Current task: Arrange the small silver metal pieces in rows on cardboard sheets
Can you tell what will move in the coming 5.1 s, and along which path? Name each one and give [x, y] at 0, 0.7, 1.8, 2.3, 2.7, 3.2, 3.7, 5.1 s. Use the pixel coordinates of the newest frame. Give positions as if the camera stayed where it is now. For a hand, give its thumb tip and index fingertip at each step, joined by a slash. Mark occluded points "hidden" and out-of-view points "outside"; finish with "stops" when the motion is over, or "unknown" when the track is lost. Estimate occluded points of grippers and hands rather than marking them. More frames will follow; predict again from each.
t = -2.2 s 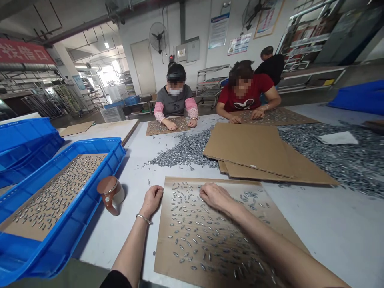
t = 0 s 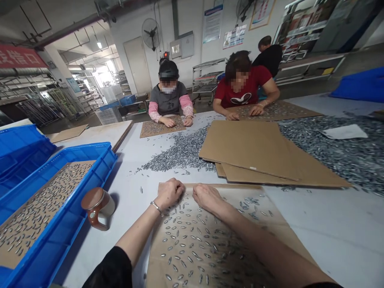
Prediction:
small silver metal piece: hidden hidden hidden [191, 196] [199, 189] [194, 193] [190, 194] [189, 192]
left hand: [180, 187]/[183, 190] [172, 180]/[176, 183] [160, 200]/[161, 203] [158, 202]/[160, 204] stops
right hand: [197, 193]/[197, 196] [190, 188]/[189, 192] [197, 205]/[193, 208] [198, 206]/[197, 209] [202, 195]/[201, 197] [200, 197]/[198, 201] [197, 199]/[194, 203] [191, 194]/[192, 198]

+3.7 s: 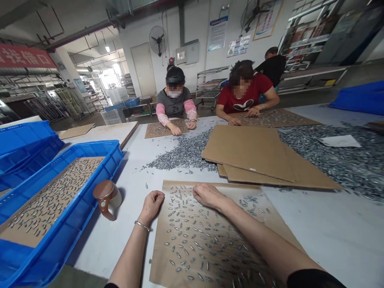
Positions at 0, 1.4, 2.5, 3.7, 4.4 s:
right hand: [199, 195]/[197, 199] [194, 190]/[195, 194] [196, 186]/[197, 188] [199, 184]/[199, 188] [193, 183]/[193, 186]

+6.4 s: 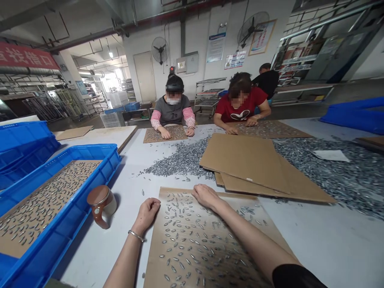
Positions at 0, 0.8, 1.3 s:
right hand: [194, 192]/[196, 196] [209, 200]/[207, 204] [207, 199]/[206, 202]

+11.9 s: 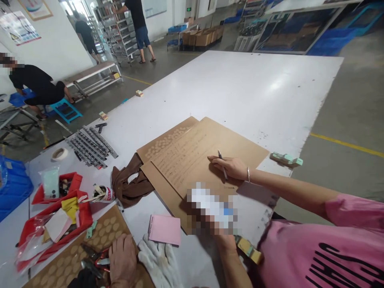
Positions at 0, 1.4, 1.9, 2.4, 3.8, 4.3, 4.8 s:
right hand: [215, 167]/[211, 165] [232, 184]/[221, 183] [208, 221]/[193, 211] [204, 219]/[189, 205] [223, 212]/[225, 204] [223, 213]/[223, 207] [228, 150]/[220, 150]

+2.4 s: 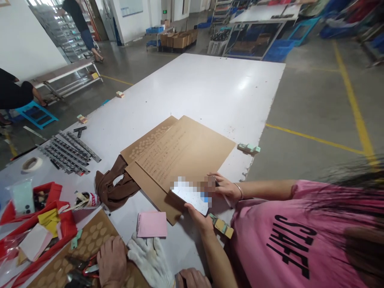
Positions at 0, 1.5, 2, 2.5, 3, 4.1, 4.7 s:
right hand: [187, 210]/[173, 199] [203, 201]/[203, 193] [202, 202]/[201, 196] [203, 146]/[196, 146] unknown

